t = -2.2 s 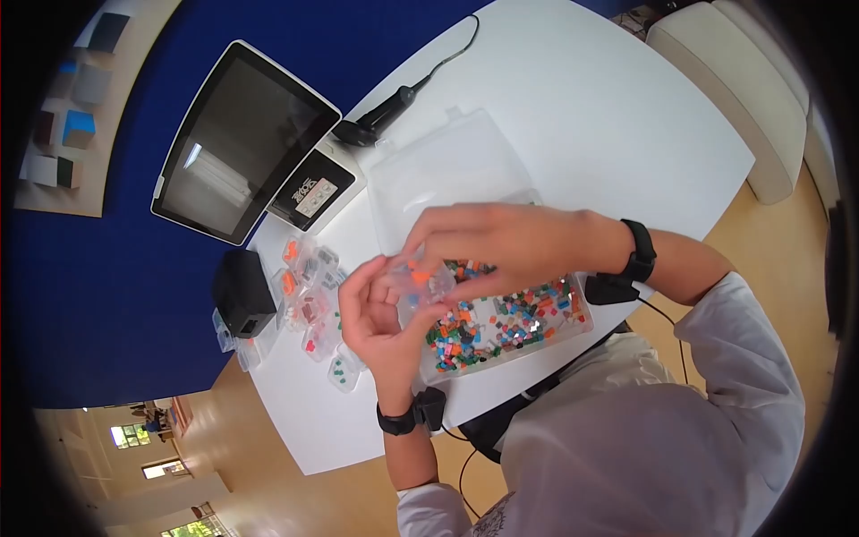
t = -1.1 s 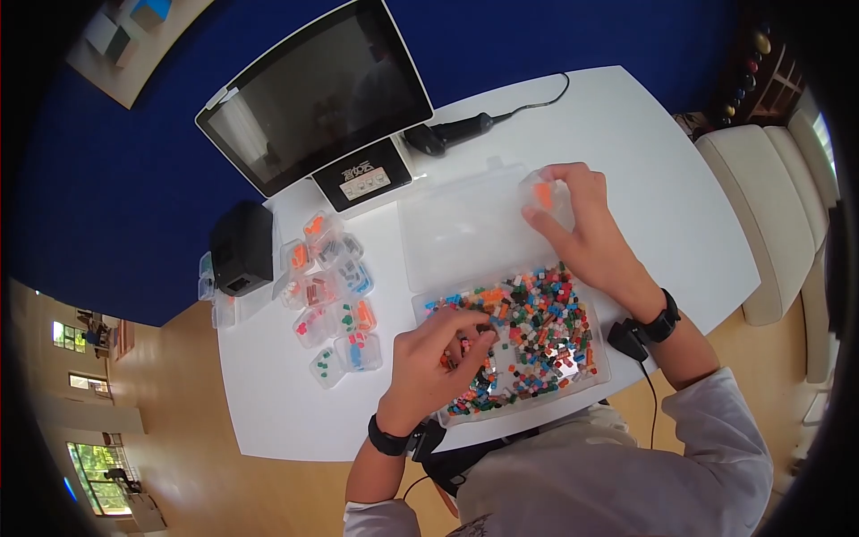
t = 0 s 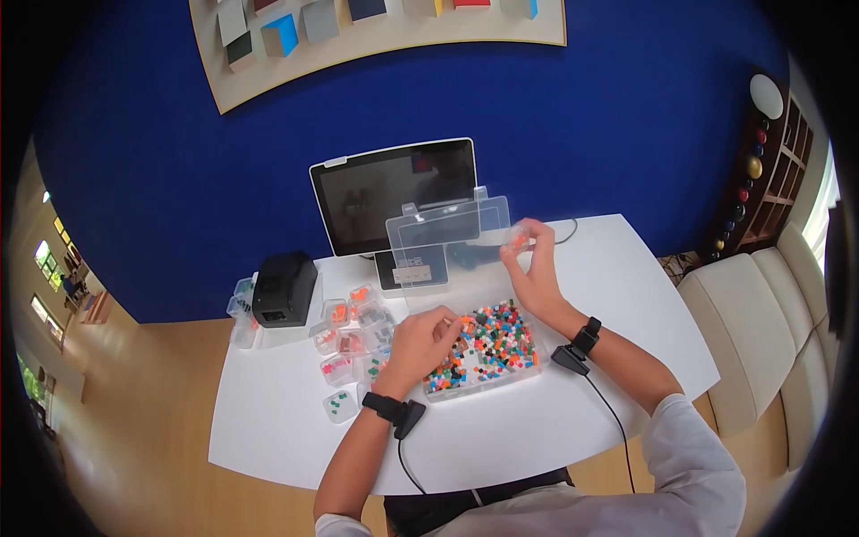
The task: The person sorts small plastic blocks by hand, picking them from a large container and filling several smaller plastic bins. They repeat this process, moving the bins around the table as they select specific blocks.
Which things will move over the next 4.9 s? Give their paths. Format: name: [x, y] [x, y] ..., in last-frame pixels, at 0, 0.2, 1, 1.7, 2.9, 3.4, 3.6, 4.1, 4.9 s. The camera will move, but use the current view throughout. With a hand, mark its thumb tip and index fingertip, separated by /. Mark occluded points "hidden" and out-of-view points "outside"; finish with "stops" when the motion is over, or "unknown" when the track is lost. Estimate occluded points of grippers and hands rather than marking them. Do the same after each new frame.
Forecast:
small clear box (orange blocks): [518, 242] [509, 251] [463, 319] [476, 314] [547, 215] [562, 248] [565, 250] [564, 262] [565, 260]
small clear box (white blocks): [323, 338] [323, 338] [323, 338] [323, 338] hidden [318, 334] [313, 332] [317, 302] [469, 336]
left hand: [459, 327]/[454, 328] [452, 306]/[449, 302] [463, 324]/[445, 295] [479, 327]/[468, 296] [408, 292]/[406, 274] [332, 334]/[318, 318] [330, 334]/[320, 321] [322, 306]/[318, 308] [462, 352]/[478, 337]
right hand: [504, 253]/[523, 225] [497, 273]/[507, 228] [485, 324]/[456, 314] [483, 304]/[477, 299] [539, 226]/[541, 207] [565, 252]/[564, 241] [563, 262]/[562, 247] [566, 277]/[561, 257] [511, 299]/[500, 275]

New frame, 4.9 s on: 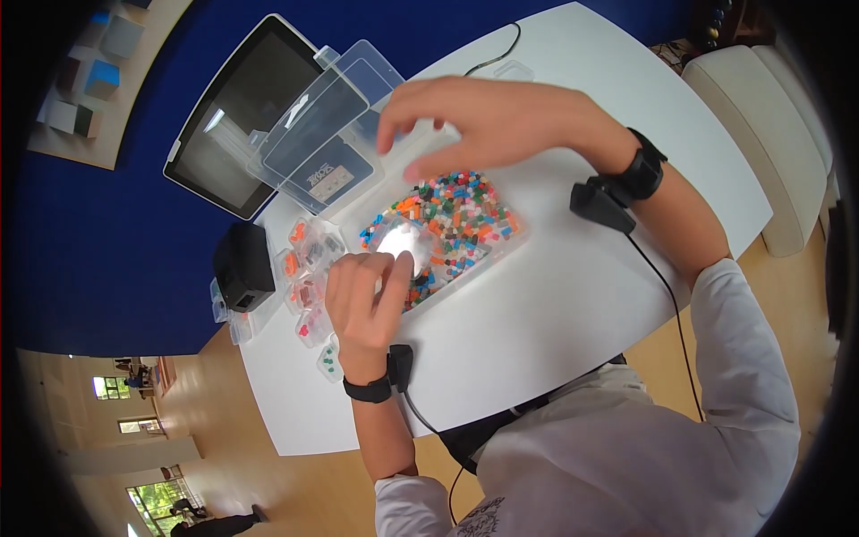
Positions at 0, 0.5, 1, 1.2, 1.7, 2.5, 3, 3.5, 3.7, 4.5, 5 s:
small clear box (white blocks): [401, 247] [401, 262] [404, 217] [404, 228] [404, 209] [396, 218] [397, 222] [403, 230] [407, 233] [554, 37] [538, 61]
left hand: [400, 273]/[402, 253] [387, 252]/[389, 249] [411, 247]/[369, 219] [411, 246]/[365, 222] [360, 250]/[346, 231] [405, 253]/[397, 234] [399, 243]/[385, 216] [392, 248]/[386, 240] [380, 251]/[377, 246] [375, 245]/[370, 238] [368, 247]/[349, 227]
right hand: [421, 183]/[392, 153] [421, 269]/[384, 242] [422, 241]/[384, 205] [419, 249]/[382, 218] [421, 226]/[379, 195] [406, 228]/[375, 197] [407, 240]/[377, 203] [418, 226]/[381, 208] [423, 229]/[391, 216] [558, 52]/[542, 20] [551, 75]/[529, 45]

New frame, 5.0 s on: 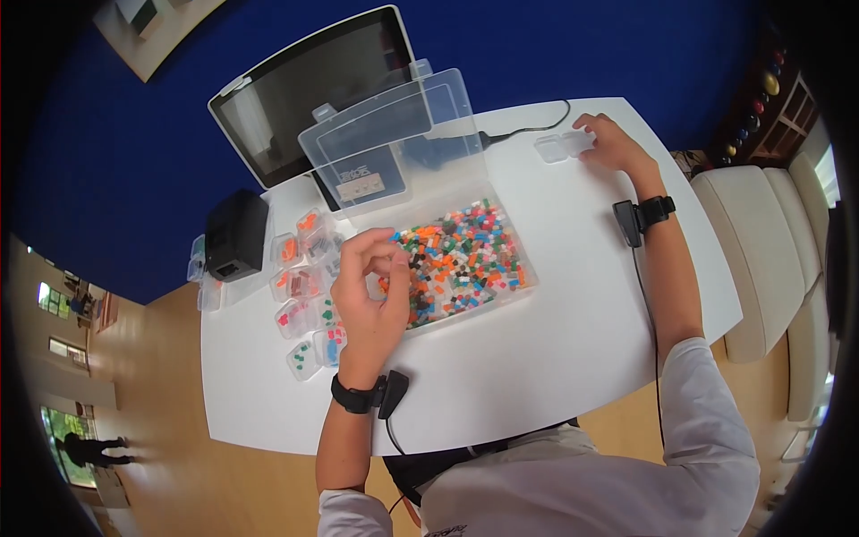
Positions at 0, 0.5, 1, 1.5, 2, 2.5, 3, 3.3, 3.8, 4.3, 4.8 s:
small clear box (brownish blocks): [303, 283] [303, 283] [303, 283] [303, 283] [300, 284] [304, 281] [375, 255] [398, 264] [408, 265] [414, 269] [424, 279]
left hand: [398, 258]/[389, 233] [317, 282]/[281, 264] [294, 298]/[265, 278] [287, 305]/[256, 281] [298, 289]/[281, 275] [316, 289]/[295, 265] [377, 265]/[362, 227] [411, 277]/[391, 233] [409, 279]/[388, 231] [409, 272]/[390, 238] [427, 284]/[411, 244]
right hand: [585, 158]/[576, 126] [570, 144]/[566, 114] [556, 143]/[550, 113] [553, 149]/[550, 119] [491, 232]/[470, 192] [489, 239]/[470, 200] [437, 287]/[403, 228] [425, 293]/[389, 240] [432, 288]/[397, 247] [434, 289]/[399, 249] [445, 286]/[433, 267]

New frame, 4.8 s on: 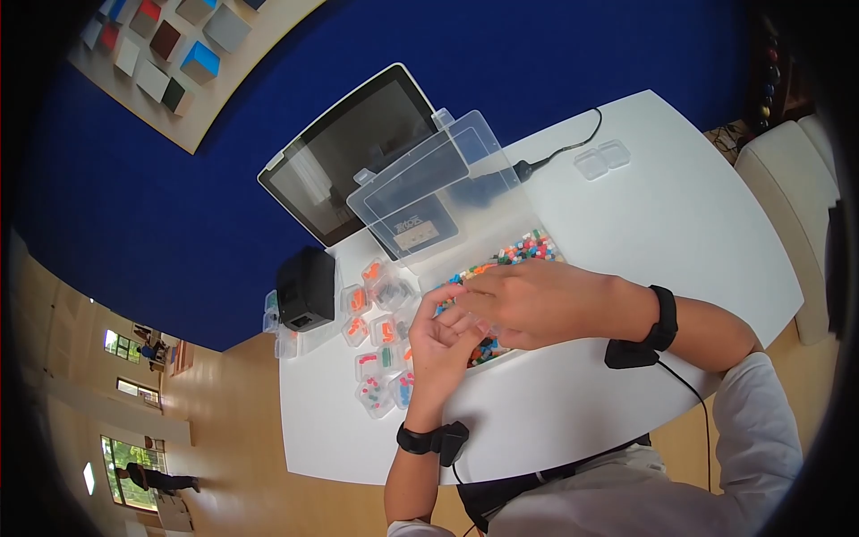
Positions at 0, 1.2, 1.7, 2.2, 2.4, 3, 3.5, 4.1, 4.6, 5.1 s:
small clear box (brownish blocks): [476, 320] [482, 298] [489, 295] [486, 302] [482, 315] [486, 296] [654, 124] [636, 139] [632, 147] [632, 149]
left hand: [483, 323]/[464, 286] [476, 320]/[464, 288] [471, 319]/[473, 298] [467, 313]/[468, 298] [464, 310]/[460, 293] [405, 303]/[439, 289] [408, 312]/[408, 300] [432, 310]/[427, 298] [365, 318]/[367, 312] [398, 371]/[385, 343]
right hand: [498, 323]/[485, 307] [497, 308]/[473, 288] [526, 285]/[477, 302] [526, 282]/[466, 305] [513, 296]/[454, 305] [483, 309]/[474, 279] [645, 111]/[649, 118] [645, 136]/[648, 130] stops

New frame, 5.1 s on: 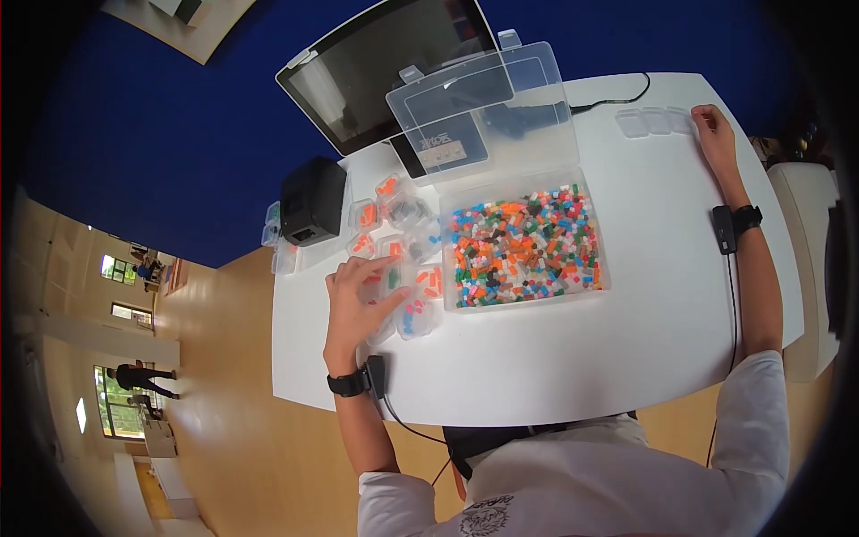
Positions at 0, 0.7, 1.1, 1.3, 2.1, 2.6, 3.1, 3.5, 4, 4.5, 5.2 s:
small clear box (green blocks): [393, 279] [485, 244] [480, 266] [483, 263] [503, 289] [520, 268] [548, 256] [552, 272] [553, 309] [513, 307] [726, 96]
left hand: [403, 296]/[394, 264] [483, 269]/[484, 222] [492, 286]/[467, 258] [488, 284]/[461, 256] [527, 302]/[464, 249] [493, 280]/[501, 266] [538, 305]/[529, 261] [541, 316]/[511, 247] [547, 329]/[511, 252] [532, 313]/[510, 262] [499, 281]/[490, 268]
right hand: [695, 111]/[694, 110] [694, 107]/[695, 105] [672, 122]/[674, 121] [648, 140]/[650, 142] [543, 298]/[500, 269] [563, 262]/[533, 249] [575, 229]/[551, 215] [555, 251]/[543, 236] [552, 273]/[521, 270] [557, 310]/[527, 297] [725, 103]/[727, 89]

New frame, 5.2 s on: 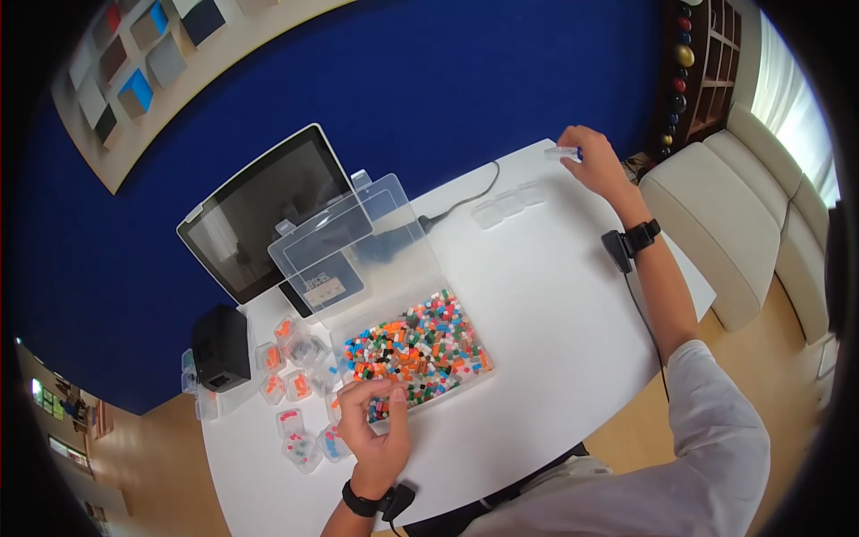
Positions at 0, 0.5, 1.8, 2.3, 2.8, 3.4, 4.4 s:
small clear box (green blocks): [564, 153] [557, 185] hidden [533, 202] stops
small clear box (orange blocks): [298, 385] [298, 385] [275, 364] [401, 375] [403, 382] [401, 384] [410, 384]
left hand: [394, 391]/[382, 383] [369, 383]/[356, 379] [280, 380]/[266, 366] [402, 399]/[382, 367] [417, 398]/[378, 367] [423, 402]/[377, 369] [415, 404]/[366, 358]
right hand: [565, 160]/[564, 146] [569, 195]/[557, 186] [509, 196]/[504, 195] [433, 393]/[392, 369] [436, 391]/[398, 378] [441, 386]/[406, 384] [430, 404]/[388, 373]

